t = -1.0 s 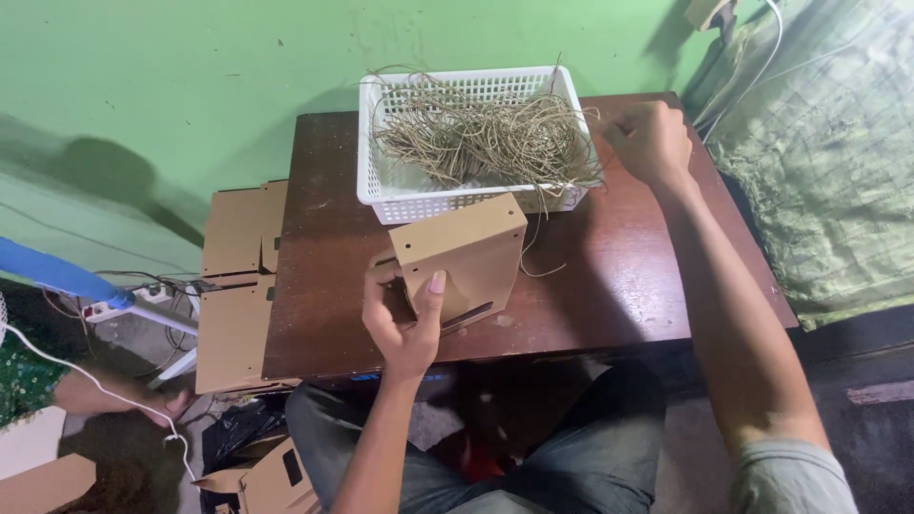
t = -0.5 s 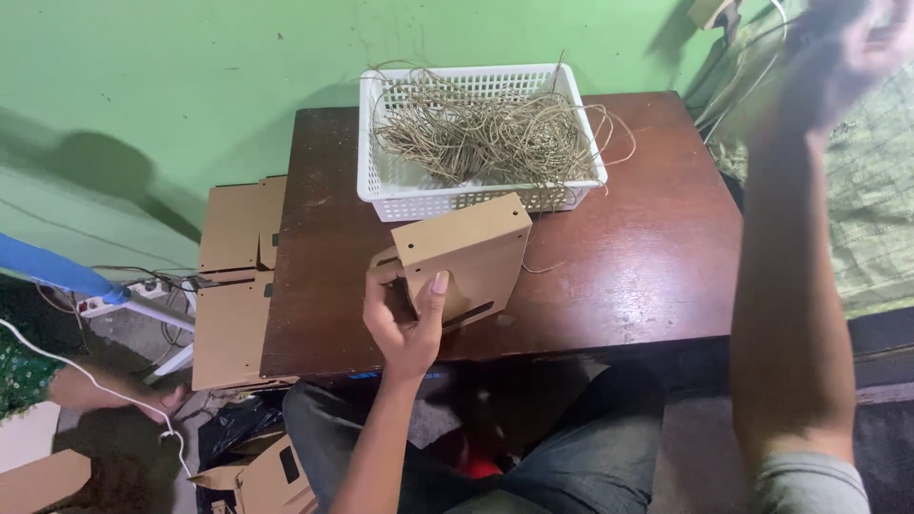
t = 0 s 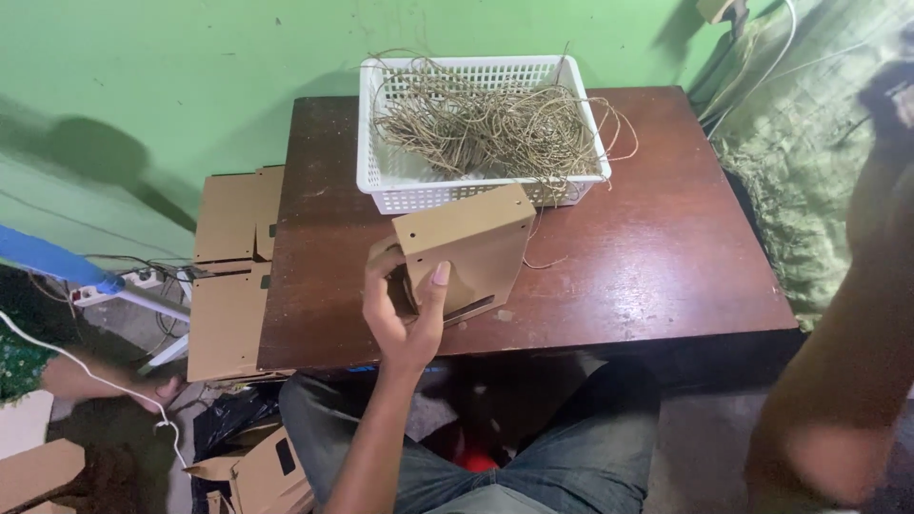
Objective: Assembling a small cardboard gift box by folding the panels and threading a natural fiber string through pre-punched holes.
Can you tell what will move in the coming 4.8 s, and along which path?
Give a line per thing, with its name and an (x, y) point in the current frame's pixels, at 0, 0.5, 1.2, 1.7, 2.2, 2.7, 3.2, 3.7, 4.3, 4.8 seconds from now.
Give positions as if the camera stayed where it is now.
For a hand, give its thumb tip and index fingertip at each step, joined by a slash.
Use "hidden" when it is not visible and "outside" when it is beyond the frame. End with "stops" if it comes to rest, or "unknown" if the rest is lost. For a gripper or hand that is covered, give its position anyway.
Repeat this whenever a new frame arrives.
small brown cardboard box: (464, 254) (466, 257) (470, 254) (471, 254) (471, 253) (472, 253) (472, 257) (469, 257) (505, 266) (506, 270)
piece of natural fiber string: (647, 207) (677, 263) (623, 274) (540, 292) (587, 288) (588, 299) (631, 220) (647, 238) (543, 391) (472, 398)
left hand: (440, 270)/(411, 251) (427, 266)/(421, 267) (430, 270)/(424, 286) (429, 271)/(423, 285) (433, 272)/(424, 284) (434, 273)/(426, 283) (434, 278)/(427, 286) (433, 278)/(423, 289) (471, 279)/(450, 273) (469, 285)/(448, 278)

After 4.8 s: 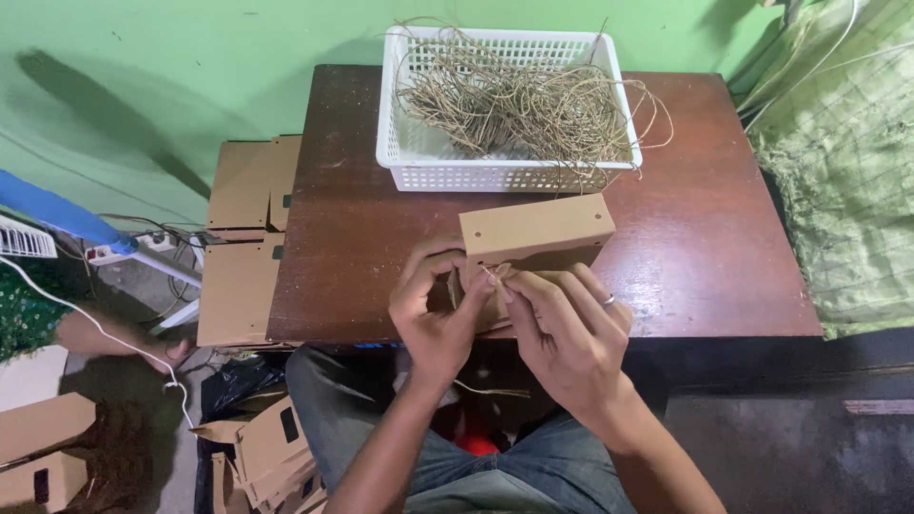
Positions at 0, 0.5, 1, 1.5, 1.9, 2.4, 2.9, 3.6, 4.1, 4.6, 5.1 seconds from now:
small brown cardboard box: (531, 257) (534, 262) (533, 260) (536, 264) (535, 262) (541, 265) (539, 263) (539, 267) (545, 268) (544, 273) (524, 269)
piece of natural fiber string: (488, 388) (527, 354) (523, 392) (514, 393) (519, 399) (510, 406) (518, 412) (506, 322) (505, 331) (509, 304) (509, 276)
left hand: (492, 270)/(469, 261) (498, 277)/(473, 270) (472, 298)/(453, 238) (468, 265)/(470, 269) (438, 259)/(447, 271) (438, 257)/(445, 269) (432, 255)/(441, 261) (370, 236)/(375, 244) (454, 295)/(469, 241) (402, 257)/(417, 247) (485, 276)/(478, 260)
right hand: (507, 274)/(505, 283) (496, 267)/(507, 247) (475, 273)/(486, 244) (477, 284)/(500, 261) (476, 292)/(484, 243) (506, 290)/(493, 256) (492, 288)/(496, 277) (490, 311)/(509, 248) (498, 310)/(513, 252) (499, 314)/(515, 255) (556, 290)/(572, 236)

